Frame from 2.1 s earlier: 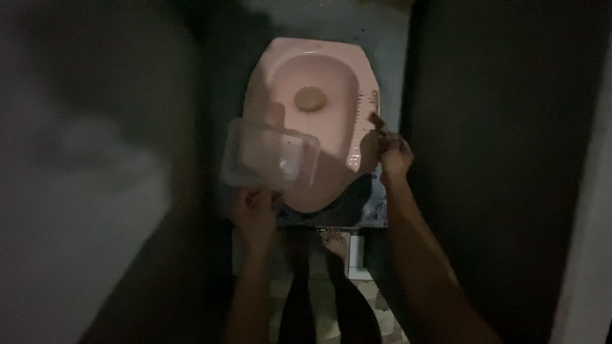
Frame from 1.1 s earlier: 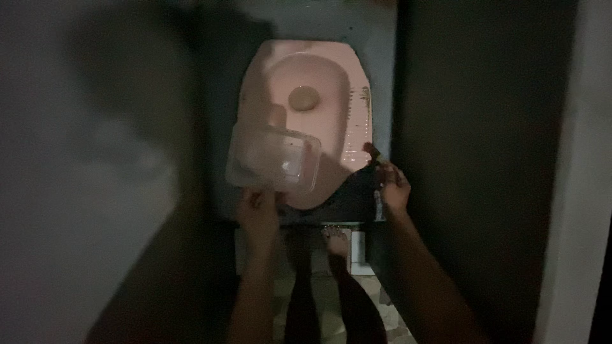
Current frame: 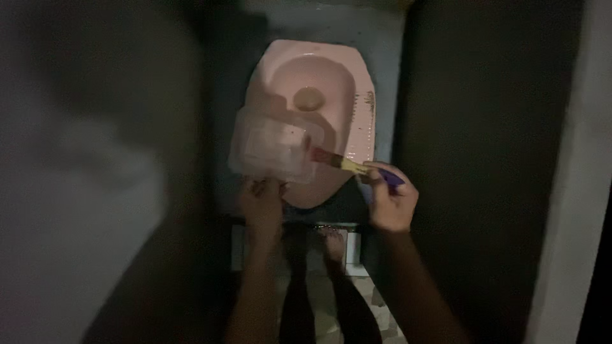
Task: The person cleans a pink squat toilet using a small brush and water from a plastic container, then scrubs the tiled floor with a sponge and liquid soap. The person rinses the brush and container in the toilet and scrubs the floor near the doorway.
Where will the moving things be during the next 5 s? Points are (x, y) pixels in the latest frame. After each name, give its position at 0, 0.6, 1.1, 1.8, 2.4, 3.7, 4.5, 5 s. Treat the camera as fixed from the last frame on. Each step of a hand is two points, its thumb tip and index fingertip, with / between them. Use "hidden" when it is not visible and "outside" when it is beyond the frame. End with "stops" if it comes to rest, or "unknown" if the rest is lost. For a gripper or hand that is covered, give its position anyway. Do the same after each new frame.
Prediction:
clear plastic container: (276, 145) (275, 146) (235, 153) (238, 197) (237, 188) (238, 190) (232, 197) (232, 198)
small paintbrush with purple handle: (355, 167) (323, 158) (295, 92) (290, 55) (342, 53) (273, 135) (290, 116) (287, 144)
left hand: (274, 176)/(277, 175) (277, 176)/(277, 176) (237, 179)/(239, 179) (236, 221)/(240, 222) (236, 216)/(239, 216) (239, 218)/(242, 217) (235, 226)/(237, 223) (235, 222)/(236, 222)
right hand: (373, 171)/(368, 165) (331, 163)/(330, 153) (309, 91)/(304, 90) (287, 54)/(286, 53) (331, 46)/(330, 43) (279, 129)/(276, 129) (298, 119)/(292, 116) (284, 143)/(282, 140)

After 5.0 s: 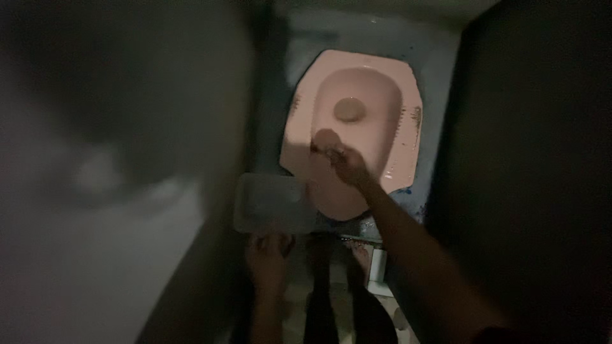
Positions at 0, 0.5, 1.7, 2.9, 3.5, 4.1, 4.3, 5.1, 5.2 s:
clear plastic container: (274, 204) (268, 207) (270, 210) (280, 210) (278, 210) (289, 209) (291, 208) (312, 204) (311, 205)
small paintbrush with purple handle: (328, 153) (327, 144) (320, 184) (371, 180) (399, 126) (376, 147) (388, 169) (424, 160) (408, 160)
left hand: (276, 228)/(276, 227) (269, 236)/(269, 234) (271, 237)/(273, 238) (280, 237)/(280, 234) (278, 234)/(275, 234) (289, 233)/(289, 231) (291, 230)/(290, 230) (309, 229)/(304, 225) (309, 229)/(304, 228)
right hand: (326, 152)/(323, 149) (331, 149)/(325, 143) (329, 180)/(324, 177) (363, 181)/(365, 181) (382, 142)/(387, 143) (372, 162)/(378, 161) (384, 173)/(388, 169) (420, 169)/(422, 160) (417, 169)/(415, 163)

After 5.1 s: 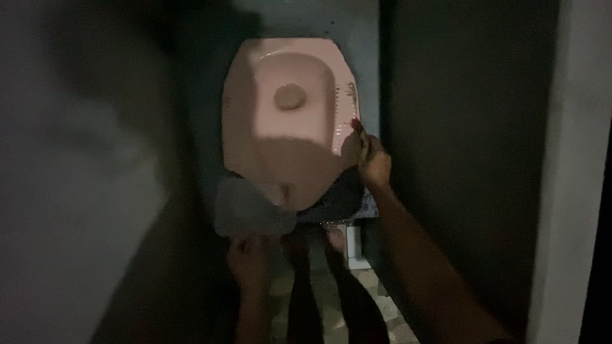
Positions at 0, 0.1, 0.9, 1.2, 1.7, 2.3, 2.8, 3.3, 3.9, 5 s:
clear plastic container: (255, 207) (255, 208) (254, 207) (257, 210) (263, 213) (264, 216) (268, 216) (258, 213) (253, 203) (245, 205)
small paintbrush with purple handle: (363, 138) (349, 141) (345, 153) (361, 157) (359, 157) (357, 169) (359, 171) (362, 144) (353, 116) (349, 101)
left hand: (256, 233)/(252, 230) (256, 233)/(254, 232) (253, 233)/(255, 232) (258, 237)/(256, 232) (262, 239)/(256, 235) (263, 242)/(263, 241) (267, 243)/(265, 238) (258, 240)/(255, 234) (254, 228)/(254, 223) (246, 232)/(245, 229)
right hand: (361, 147)/(362, 138) (358, 148)/(357, 141) (356, 157)/(356, 149) (357, 167)/(353, 158) (356, 167)/(355, 158) (359, 179)/(361, 172) (361, 176)/(359, 168) (361, 147)/(361, 141) (357, 121)/(356, 117) (358, 110)/(359, 105)

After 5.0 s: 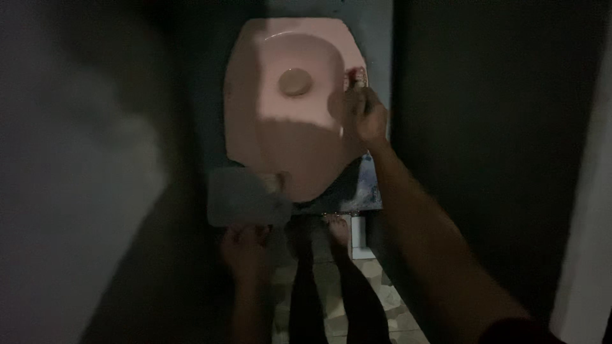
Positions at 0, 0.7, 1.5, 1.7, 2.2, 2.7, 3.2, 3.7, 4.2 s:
clear plastic container: (249, 196) (243, 189) (258, 190) (254, 196) (238, 197) (228, 216) (234, 215) (233, 214) (229, 219)
small paintbrush with purple handle: (358, 87) (345, 120) (293, 204) (291, 206) (304, 184) (280, 137) (314, 137) (307, 152) (296, 147)
left hand: (249, 223)/(248, 220) (247, 213)/(249, 214) (262, 219)/(260, 217) (255, 222)/(252, 218) (246, 224)/(248, 222) (238, 236)/(235, 235) (240, 240)/(239, 235) (238, 235)/(240, 232) (237, 242)/(235, 240)
right hand: (367, 96)/(368, 91) (359, 132)/(353, 126) (299, 215)/(300, 201) (300, 216)/(299, 203) (324, 184)/(318, 184) (278, 132)/(276, 137) (314, 140)/(316, 143) (307, 149)/(309, 152) (294, 138)/(297, 143)

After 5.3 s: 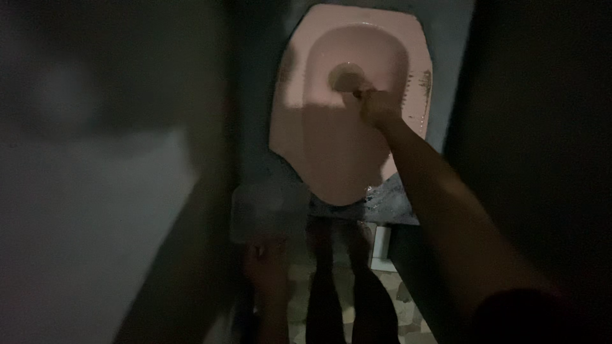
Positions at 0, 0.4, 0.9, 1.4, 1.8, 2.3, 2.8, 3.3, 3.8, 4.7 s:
small paintbrush with purple handle: (362, 97) (359, 104) (349, 114) (351, 140) (347, 158) (330, 175) (317, 70) (320, 90) (318, 80) (323, 59)
left hand: (273, 237)/(272, 235) (272, 241)/(269, 237) (270, 240)/(269, 240) (273, 239)/(271, 241) (272, 240)/(266, 239) (274, 243)/(270, 242) (274, 245)/(270, 245) (272, 248)/(271, 246) (286, 259)/(269, 250) (271, 244)/(269, 244)
right hand: (365, 85)/(365, 93) (358, 98)/(360, 106) (342, 119)/(345, 128) (342, 147)/(345, 155) (344, 157)/(347, 166) (332, 173)/(335, 182) (313, 77)/(317, 87) (325, 107)/(327, 85) (322, 85)/(327, 87) (324, 72)/(329, 65)

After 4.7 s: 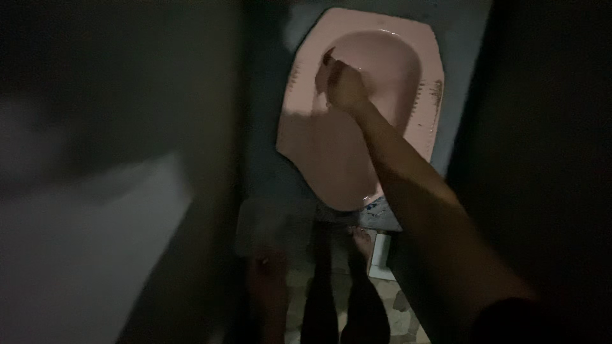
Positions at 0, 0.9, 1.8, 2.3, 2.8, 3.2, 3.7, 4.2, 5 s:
clear plastic container: (274, 226) (279, 228) (273, 229) (277, 228) (276, 230) (276, 231) (269, 225) (277, 238) (292, 239)
small paintbrush with purple handle: (333, 63) (405, 48) (345, 62) (338, 70) (354, 63) (361, 66) (409, 63) (391, 86) (426, 201)
left hand: (275, 250)/(272, 250) (285, 257)/(278, 254) (276, 251)/(269, 250) (280, 249)/(276, 250) (277, 253)/(274, 252) (277, 252)/(275, 252) (271, 252)/(270, 250) (280, 264)/(272, 261) (294, 278)/(295, 276)
right hand: (334, 77)/(339, 69) (395, 48)/(391, 40) (348, 56)/(349, 49) (332, 83)/(334, 78) (346, 68)/(348, 62) (361, 61)/(353, 67) (417, 71)/(409, 73) (392, 79)/(389, 73) (440, 213)/(422, 222)

